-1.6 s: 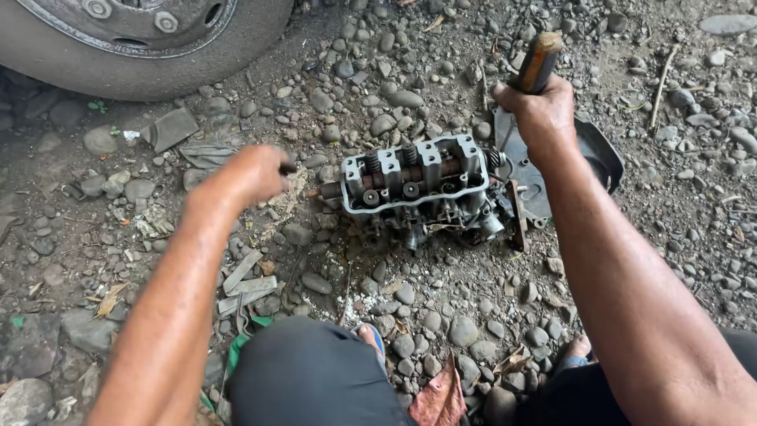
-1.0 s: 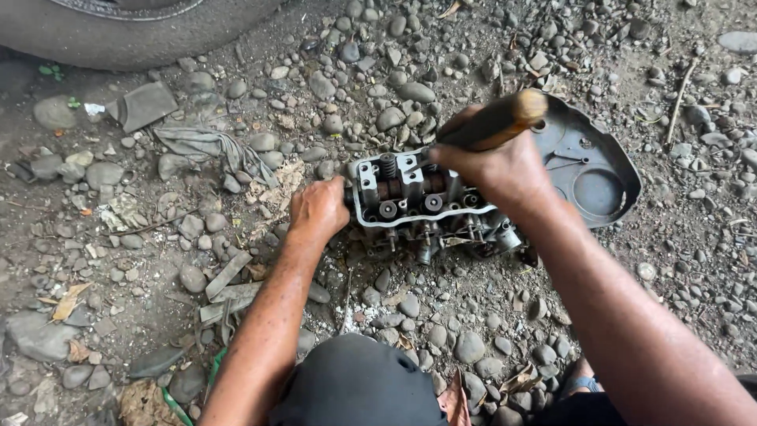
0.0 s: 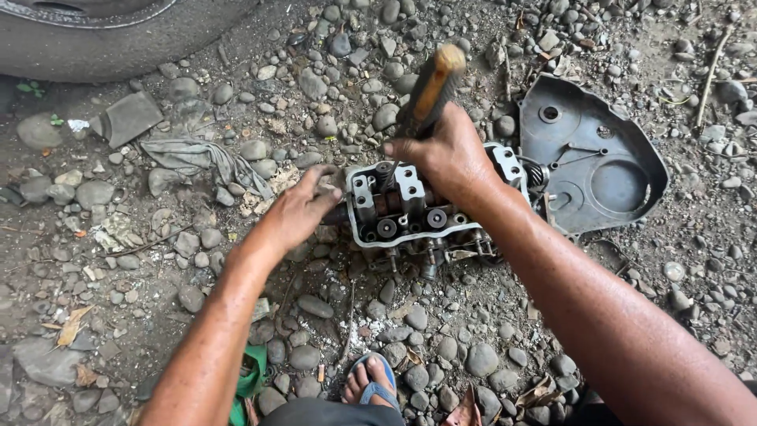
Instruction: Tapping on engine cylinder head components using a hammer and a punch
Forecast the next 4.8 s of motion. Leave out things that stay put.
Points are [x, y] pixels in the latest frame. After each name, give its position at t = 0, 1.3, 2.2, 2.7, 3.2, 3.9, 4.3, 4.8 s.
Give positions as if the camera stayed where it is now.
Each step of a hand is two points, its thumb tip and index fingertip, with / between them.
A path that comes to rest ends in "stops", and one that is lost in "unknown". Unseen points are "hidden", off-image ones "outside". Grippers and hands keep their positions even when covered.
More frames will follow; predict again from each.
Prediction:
orange and black screwdriver: [420, 114] [386, 111] [392, 103] [369, 112] [372, 103] [384, 117] [400, 124] [451, 211]
left hand: [340, 189]/[324, 173] [394, 179]/[388, 170] [383, 174]/[380, 169] [381, 183]/[379, 180] [382, 176]/[379, 174] [389, 179]/[386, 172] [401, 187]/[394, 172] [365, 156]/[375, 159]
right hand: [372, 148]/[390, 112] [372, 151]/[380, 135] [371, 126]/[384, 99] [363, 141]/[380, 125] [369, 127]/[376, 111] [366, 146]/[387, 124] [384, 174]/[390, 159] [395, 210]/[405, 196]

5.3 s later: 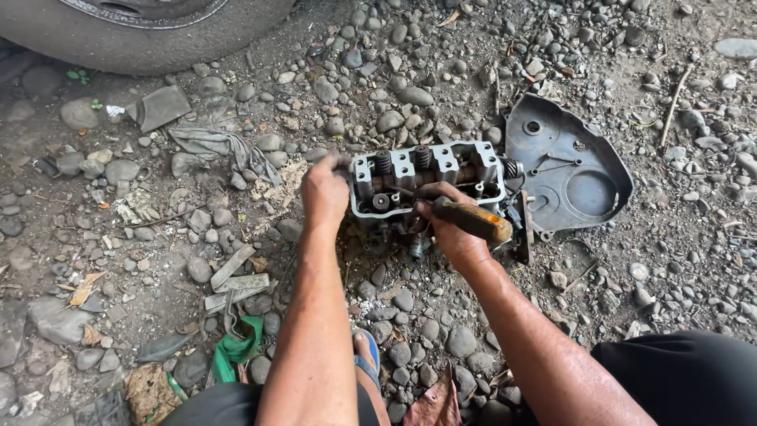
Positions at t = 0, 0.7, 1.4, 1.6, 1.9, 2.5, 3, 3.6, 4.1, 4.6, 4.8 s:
orange and black screwdriver: [452, 212] [495, 150] [506, 146] [490, 140] [477, 160] [524, 139] [531, 149] [535, 180] [510, 200] [473, 242] [465, 245]
left hand: [342, 184]/[360, 167] [328, 194]/[334, 187] [332, 208]/[328, 203] [329, 207]/[323, 202] [332, 210]/[329, 205] [331, 205]/[331, 201] [331, 195]/[334, 198] [334, 210]/[325, 204] [337, 193]/[339, 189] [337, 200]/[335, 197] [338, 204]/[332, 197]
right hand: [419, 205]/[418, 194] [478, 138]/[476, 133] [480, 131]/[484, 123] [459, 126]/[459, 111] [442, 149]/[443, 132] [484, 141]/[487, 125] [483, 164]/[500, 141] [536, 169]/[518, 158] [484, 246]/[490, 194] [464, 275]/[459, 238] [467, 280]/[455, 237]

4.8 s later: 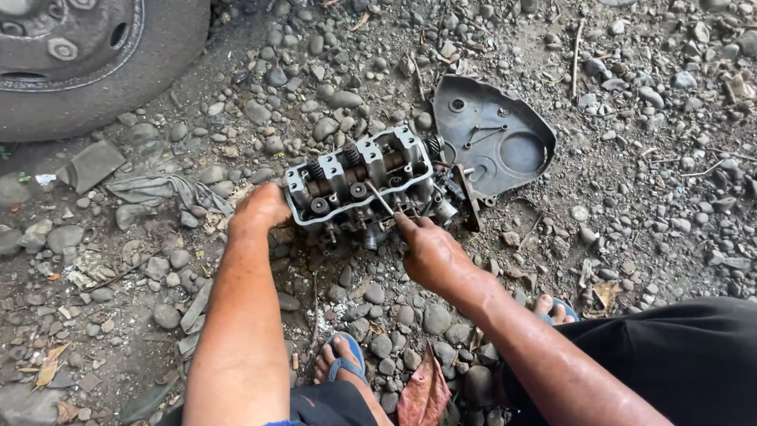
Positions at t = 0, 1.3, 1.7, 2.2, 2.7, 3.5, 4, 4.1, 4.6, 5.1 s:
orange and black screwdriver: [405, 226] [396, 228] [396, 221] [393, 221] [393, 222] [394, 214] [426, 212] [423, 209] [421, 208] [414, 209]
left hand: [284, 217]/[278, 212] [278, 207]/[284, 209] [277, 204]/[283, 205] [276, 202]/[280, 205] [279, 206]/[285, 207] [281, 196]/[286, 197] [275, 206]/[283, 206] [276, 205]/[285, 202] [273, 209]/[280, 208] [274, 201]/[277, 203]
right hand: [413, 258]/[395, 221] [396, 255]/[384, 221] [398, 257]/[386, 220] [404, 254]/[385, 219] [394, 255]/[387, 211] [395, 250]/[385, 213] [429, 239]/[413, 214] [425, 239]/[411, 211] [425, 236]/[412, 211] [418, 238]/[404, 210]

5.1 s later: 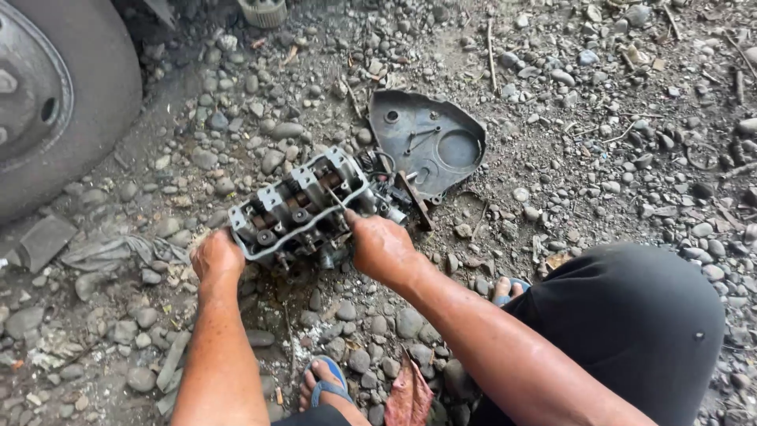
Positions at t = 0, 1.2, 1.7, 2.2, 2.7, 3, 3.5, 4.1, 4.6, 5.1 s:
orange and black screwdriver: [354, 219] [313, 101] [311, 123] [312, 141] [299, 137] [289, 126] [300, 116] [286, 128] [290, 118] [287, 125]
left hand: [227, 237]/[232, 238] [319, 142]/[311, 160] [316, 160]/[312, 168] [315, 165]/[315, 174] [307, 163]/[312, 169] [306, 162]/[313, 172] [290, 162]/[296, 152] [284, 176]/[279, 188] [282, 182]/[279, 191] [283, 184]/[280, 192]
right hand: [362, 245]/[346, 222] [309, 111]/[301, 103] [281, 156]/[285, 132] [292, 160]/[295, 148] [298, 161]/[305, 154] [293, 158]/[304, 152] [303, 163]/[314, 160] [301, 167]/[310, 163] [303, 168]/[311, 162] [305, 176]/[310, 170]

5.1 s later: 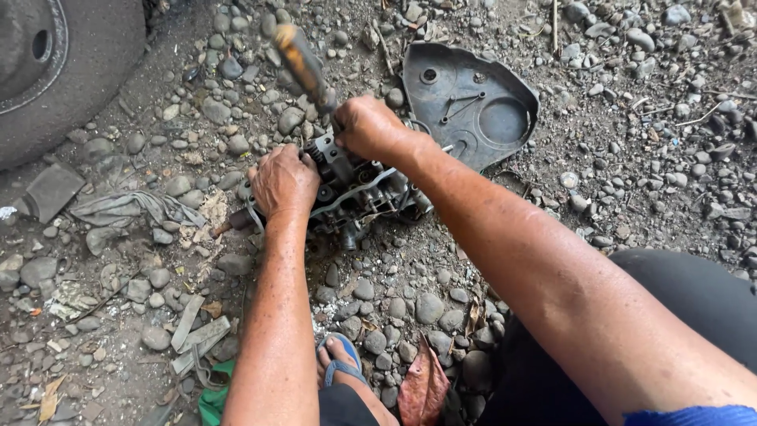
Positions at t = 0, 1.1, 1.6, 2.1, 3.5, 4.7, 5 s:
orange and black screwdriver: [313, 85] [325, 77] [314, 75] [332, 63] [335, 75] [325, 84] [329, 70]
left hand: [306, 155]/[302, 163] [304, 161]/[300, 162] [303, 162]/[302, 162] [302, 160]/[301, 162] [304, 160]/[303, 161] [345, 96]/[330, 85] [355, 98]/[340, 83]
right hand: [331, 147]/[337, 140] [336, 138]/[343, 134] [330, 138]/[336, 132] [329, 127]/[335, 125] [340, 132]/[349, 126] [335, 112]/[315, 46] [308, 92]/[314, 56]

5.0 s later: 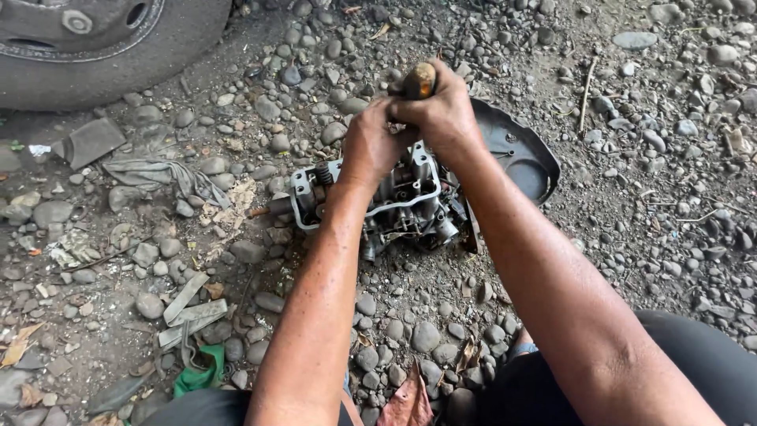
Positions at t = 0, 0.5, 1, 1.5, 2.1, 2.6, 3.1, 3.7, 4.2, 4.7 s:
orange and black screwdriver: [410, 97] [426, 101] [415, 108] [412, 106] [411, 112] [415, 106] [420, 102] [414, 101] stops
left hand: [420, 126]/[411, 111] [418, 162]/[415, 157] [417, 163]/[418, 159] [414, 170]/[410, 157] [414, 175]/[404, 170] [414, 169]/[410, 159] [413, 168]/[409, 158] [407, 164]/[402, 156] [407, 168]/[401, 161] [411, 167]/[408, 156]
right hand: [392, 110]/[408, 83] [409, 102]/[425, 85] [402, 115]/[411, 93] [399, 117]/[411, 96] [399, 124]/[409, 102] [401, 116]/[420, 99] [408, 112]/[418, 90] [399, 110]/[416, 91] [398, 111]/[411, 96] [396, 112]/[403, 93]

